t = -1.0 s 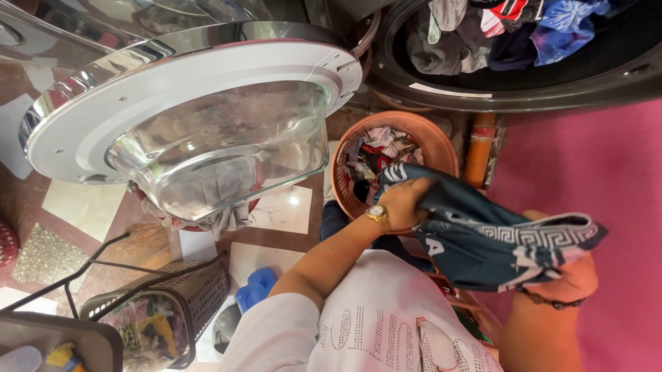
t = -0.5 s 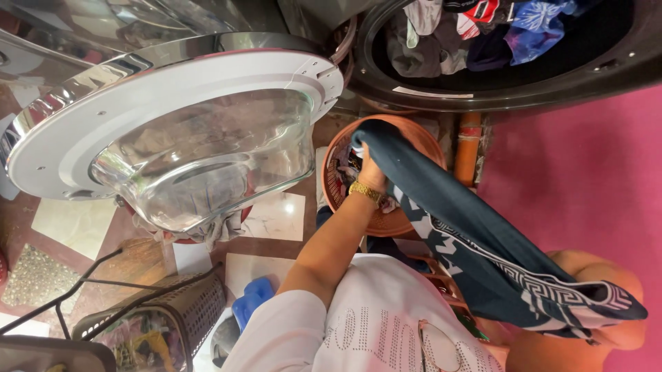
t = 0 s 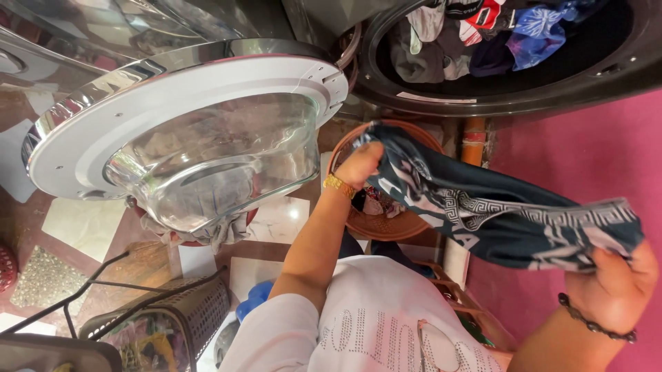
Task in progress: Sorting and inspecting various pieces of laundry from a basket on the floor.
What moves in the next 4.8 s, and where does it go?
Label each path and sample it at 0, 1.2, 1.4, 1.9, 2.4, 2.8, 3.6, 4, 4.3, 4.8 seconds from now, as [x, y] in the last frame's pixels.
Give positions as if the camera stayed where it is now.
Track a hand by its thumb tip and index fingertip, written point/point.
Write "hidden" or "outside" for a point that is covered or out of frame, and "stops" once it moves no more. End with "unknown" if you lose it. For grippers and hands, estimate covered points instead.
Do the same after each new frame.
dark teal jersey with white patterns: [496, 212] [433, 169] [444, 181] [428, 192] [402, 200] [409, 205] [418, 222] [432, 218] [436, 207] [426, 217]
left hand: [379, 141]/[390, 150] [455, 206]/[457, 195] [440, 195]/[436, 175] [423, 206]/[410, 203] [394, 209]/[392, 196] [405, 215]/[402, 203] [407, 196]/[405, 199] [447, 221]/[449, 214] [448, 226]/[448, 216] [428, 203]/[418, 203]
right hand: [599, 259]/[598, 243] [452, 197]/[457, 180] [454, 198]/[454, 183] [438, 203]/[439, 195] [411, 215]/[412, 211] [411, 220]/[413, 219] [433, 231]/[437, 228] [424, 224]/[431, 208] [441, 212]/[443, 198] [434, 217]/[443, 219]

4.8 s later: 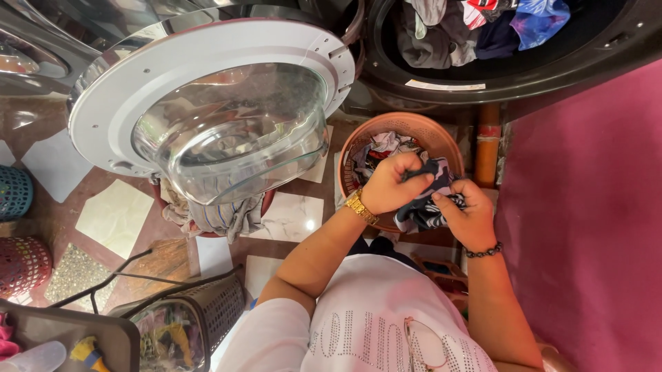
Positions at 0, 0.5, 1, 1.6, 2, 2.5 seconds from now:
dark teal jersey with white patterns: [427, 194] [430, 189] [431, 189] [428, 208] [453, 166] [433, 160]
left hand: [428, 178]/[419, 178] [420, 200]/[433, 179] [420, 187]/[416, 178] [408, 218]/[407, 167] [398, 161]/[414, 169] [390, 141]/[410, 143]
right hand: [436, 196]/[446, 197] [419, 209]/[431, 208] [431, 200]/[444, 186] [475, 200]/[468, 192] [568, 173]/[571, 170] [478, 174]/[461, 155]

